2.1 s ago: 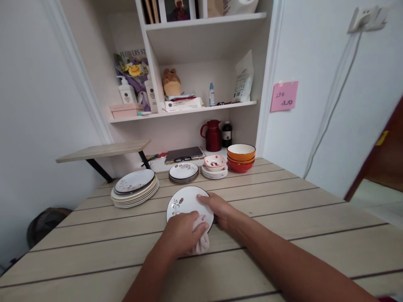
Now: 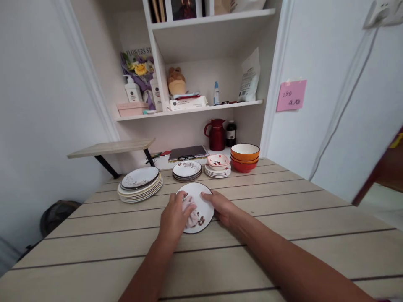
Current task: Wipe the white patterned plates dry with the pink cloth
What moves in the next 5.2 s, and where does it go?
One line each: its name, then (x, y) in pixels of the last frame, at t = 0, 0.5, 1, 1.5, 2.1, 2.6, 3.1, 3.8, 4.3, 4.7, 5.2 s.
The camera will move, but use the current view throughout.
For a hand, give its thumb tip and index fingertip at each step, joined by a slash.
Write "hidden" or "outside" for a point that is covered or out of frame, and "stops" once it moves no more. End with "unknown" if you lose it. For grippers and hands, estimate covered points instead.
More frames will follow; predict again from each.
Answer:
pink cloth: (191, 213) (196, 212) (193, 203) (194, 196) (194, 194) (173, 200) (168, 202) (178, 198) (196, 203) (194, 201) (200, 203)
left hand: (193, 206)/(188, 196) (195, 214)/(190, 189) (190, 209)/(189, 200) (194, 214)/(194, 194) (195, 211)/(201, 205) (185, 211)/(190, 207) (179, 207)/(183, 200) (190, 208)/(195, 199) (206, 219)/(211, 222) (198, 212)/(196, 191) (196, 213)/(202, 207)
right hand: (200, 195)/(198, 195) (200, 195)/(197, 196) (198, 195)/(196, 195) (203, 189)/(198, 195) stops

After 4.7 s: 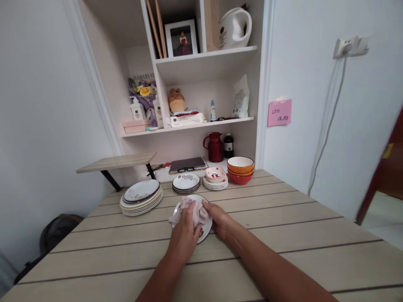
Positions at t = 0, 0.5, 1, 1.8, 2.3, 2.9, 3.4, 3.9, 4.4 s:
pink cloth: (193, 214) (199, 216) (185, 208) (191, 210) (200, 215) (195, 216) (195, 210) (197, 217) (194, 212)
left hand: (197, 225)/(195, 203) (195, 225)/(201, 219) (187, 219)/(188, 211) (191, 221)/(191, 210) (199, 226)/(199, 210) (194, 223)/(193, 214) (196, 225)/(195, 208) (198, 224)/(198, 222) (195, 222)/(194, 210)

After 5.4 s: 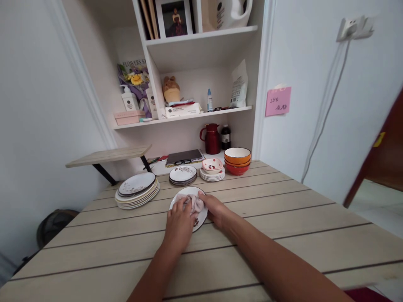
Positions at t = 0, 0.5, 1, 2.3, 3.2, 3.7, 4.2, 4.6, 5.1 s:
pink cloth: (193, 205) (190, 207) (197, 206) (190, 206) (197, 212) (188, 203) (185, 204) stops
left hand: (192, 214)/(192, 201) (188, 214)/(186, 206) (193, 216)/(195, 201) (186, 212)/(187, 204) (195, 218)/(196, 209) (185, 211)/(184, 201) stops

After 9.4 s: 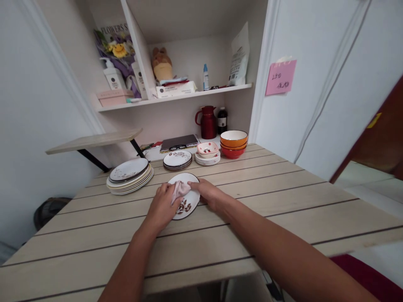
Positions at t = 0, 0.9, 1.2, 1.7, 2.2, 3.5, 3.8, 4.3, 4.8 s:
white patterned plate: (182, 196) (182, 196) (182, 196) (183, 196) (183, 191) (197, 192) (194, 198) (192, 202) (187, 201)
pink cloth: (180, 190) (180, 190) (180, 190) (181, 190) (180, 186) (180, 186) (185, 196) (184, 197) (188, 208)
left hand: (181, 198)/(179, 187) (181, 198)/(180, 187) (180, 198)/(180, 187) (180, 198)/(180, 189) (181, 193)/(181, 181) (184, 187)/(183, 175) (182, 177)/(185, 180) (176, 188)/(174, 176) (154, 178)/(155, 175)
right hand: (186, 184)/(186, 185) (186, 184)/(184, 185) (186, 184)/(184, 185) (187, 184)/(185, 184) (189, 181)/(185, 183) (197, 178)/(189, 186) (193, 183)/(188, 188) (191, 186)/(187, 188) (192, 182)/(191, 188)

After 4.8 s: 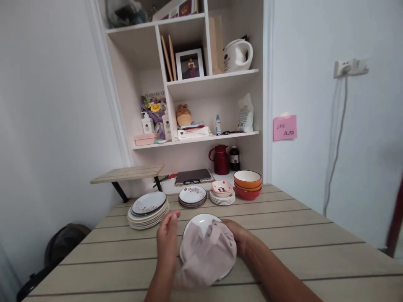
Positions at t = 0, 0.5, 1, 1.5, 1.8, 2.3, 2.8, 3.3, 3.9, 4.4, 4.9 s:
white patterned plate: (207, 246) (213, 255) (212, 251) (194, 237) (197, 238) (200, 239) (202, 239) stops
pink cloth: (207, 255) (225, 271) (223, 264) (205, 246) (203, 252) (211, 241) (202, 252) (207, 260) (216, 262) (216, 252) (206, 251)
left hand: (177, 215)/(178, 212) (200, 229)/(217, 234) (200, 230)/(211, 232) (183, 226)/(194, 223) (186, 226)/(200, 225) (187, 226)/(199, 223) (191, 225)/(201, 224) stops
right hand: (211, 224)/(210, 231) (213, 231)/(218, 234) (219, 214)/(217, 221) (205, 241)/(200, 213) (204, 247)/(197, 234) (217, 236)/(205, 227) (201, 243)/(194, 223) (209, 249)/(195, 237) (216, 248)/(205, 238) (219, 239)/(209, 228) (209, 238)/(198, 226)

